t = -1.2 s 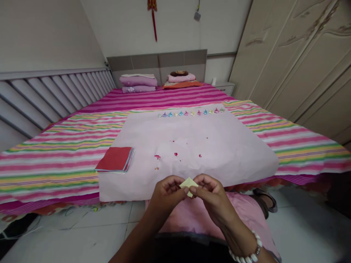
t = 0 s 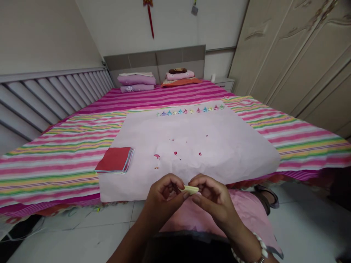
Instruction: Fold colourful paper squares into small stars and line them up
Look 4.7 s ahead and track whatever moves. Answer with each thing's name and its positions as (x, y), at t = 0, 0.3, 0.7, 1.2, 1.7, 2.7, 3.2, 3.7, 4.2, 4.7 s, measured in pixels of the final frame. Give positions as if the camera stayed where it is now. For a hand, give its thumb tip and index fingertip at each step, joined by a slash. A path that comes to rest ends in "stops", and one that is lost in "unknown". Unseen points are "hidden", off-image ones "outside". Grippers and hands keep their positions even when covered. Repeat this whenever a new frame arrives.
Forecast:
yellow paper star: (190, 189) (189, 189) (187, 188) (187, 188) (187, 184) (178, 155) (174, 153) stops
left hand: (188, 193)/(182, 190) (190, 192)/(187, 184) (187, 189)/(187, 191) (186, 184)/(187, 189) (186, 178)/(184, 187) (175, 155)/(177, 156) (173, 154)/(175, 155) (171, 154)/(172, 155) (169, 156)/(174, 154) (168, 157)/(172, 155)
right hand: (193, 195)/(191, 183) (190, 190)/(191, 189) (188, 190)/(190, 190) (188, 186)/(190, 187) (188, 179)/(187, 175) (178, 149)/(179, 155) (175, 151)/(173, 152) (178, 152)/(177, 153) stops

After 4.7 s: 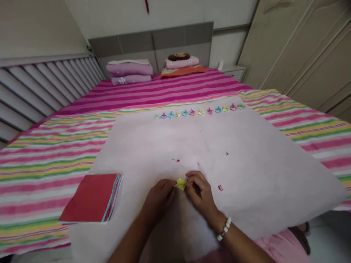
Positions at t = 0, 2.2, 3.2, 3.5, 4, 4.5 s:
yellow paper star: (181, 183) (143, 120) (148, 121) stops
left hand: (172, 189)/(178, 184) (144, 119)/(142, 118) (102, 209)/(103, 199) (109, 210)/(102, 198) (109, 206)/(102, 196) (102, 206)/(101, 197)
right hand: (189, 184)/(188, 187) (196, 169)/(197, 162) (197, 166)/(199, 162) stops

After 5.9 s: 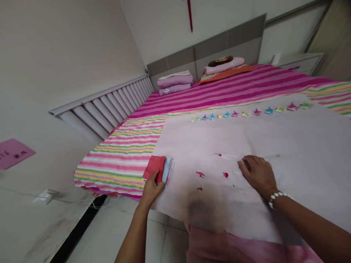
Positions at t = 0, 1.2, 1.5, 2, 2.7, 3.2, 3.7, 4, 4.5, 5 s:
red paper square: (155, 167) (170, 172) (205, 195) (254, 246) (251, 243) (245, 243) (248, 235) (257, 219) (257, 254) outside
left hand: (161, 182)/(160, 170) (153, 172)/(156, 157) (181, 182)/(184, 170) (223, 212)/(223, 212) (203, 194)/(209, 178) (231, 211)/(234, 211) (242, 231)/(240, 211) (228, 212)/(228, 197) (239, 218)/(251, 212) (245, 238)/(260, 240)
right hand: (241, 161)/(241, 160) (232, 158)/(233, 165) (227, 196)/(212, 184) (267, 221)/(257, 205) (262, 223)/(262, 220) (257, 221)/(249, 225) (253, 220)/(255, 220) (259, 217)/(260, 213) (270, 238)/(255, 244) (270, 223)/(269, 232)

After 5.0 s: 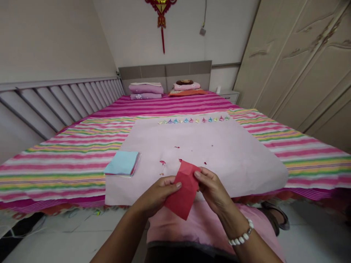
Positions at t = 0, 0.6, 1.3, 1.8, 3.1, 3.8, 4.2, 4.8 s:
red paper square: (184, 189) (183, 169) (186, 192) (183, 203) (180, 171) (185, 184) (182, 195) (187, 191)
left hand: (183, 183)/(191, 184) (175, 172)/(180, 174) (182, 191)/(186, 187) (179, 194)/(185, 193) (174, 174)/(174, 178) (185, 189)/(182, 185) (181, 176)/(178, 183) (180, 188)/(180, 195)
right hand: (195, 171)/(196, 178) (192, 176)/(192, 171) (204, 170)/(195, 163) (192, 182)/(188, 173) (188, 183)/(186, 183) (188, 183)/(191, 182) (183, 193)/(183, 176) (189, 181)/(188, 173)

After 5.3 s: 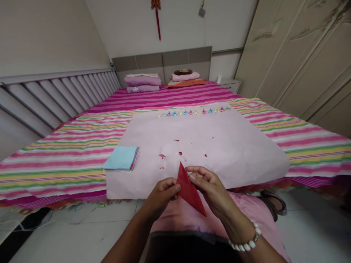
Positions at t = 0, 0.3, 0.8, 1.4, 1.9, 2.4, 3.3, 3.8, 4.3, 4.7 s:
red paper square: (189, 188) (190, 188) (188, 183) (185, 180) (186, 185) (184, 182) (185, 175) stops
left hand: (181, 185)/(181, 190) (181, 184)/(180, 190) (183, 181)/(183, 186) (186, 177)/(178, 164) (181, 180)/(183, 167) (174, 180)/(183, 171) (178, 172)/(177, 174) (184, 178)/(183, 184) (182, 176)/(184, 172) (179, 179)/(176, 168)
right hand: (189, 175)/(187, 169) (190, 175)/(187, 170) (189, 185)/(186, 176) (189, 178)/(184, 172) (190, 178)/(183, 169) (192, 178)/(185, 171) (187, 175)/(189, 173) (190, 172)/(189, 173) (189, 176)/(188, 174) (189, 176)/(188, 173)

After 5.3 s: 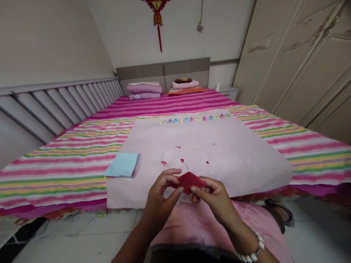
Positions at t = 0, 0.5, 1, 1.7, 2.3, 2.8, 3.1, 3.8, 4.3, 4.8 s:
left hand: (180, 187)/(179, 184) (182, 186)/(182, 184) (180, 190)/(187, 193) (180, 190)/(184, 185) (179, 187)/(183, 185) (188, 191)/(177, 165) (187, 186)/(186, 191) (183, 189)/(185, 191) (183, 189)/(184, 179) (185, 186)/(185, 181)
right hand: (191, 188)/(190, 189) (190, 186)/(189, 185) (192, 189)/(192, 187) (190, 189)/(190, 188) (191, 192)/(188, 187) (187, 187)/(188, 188) (191, 181)/(191, 184) (193, 183)/(197, 164) (189, 188)/(188, 180) (191, 185)/(191, 188)

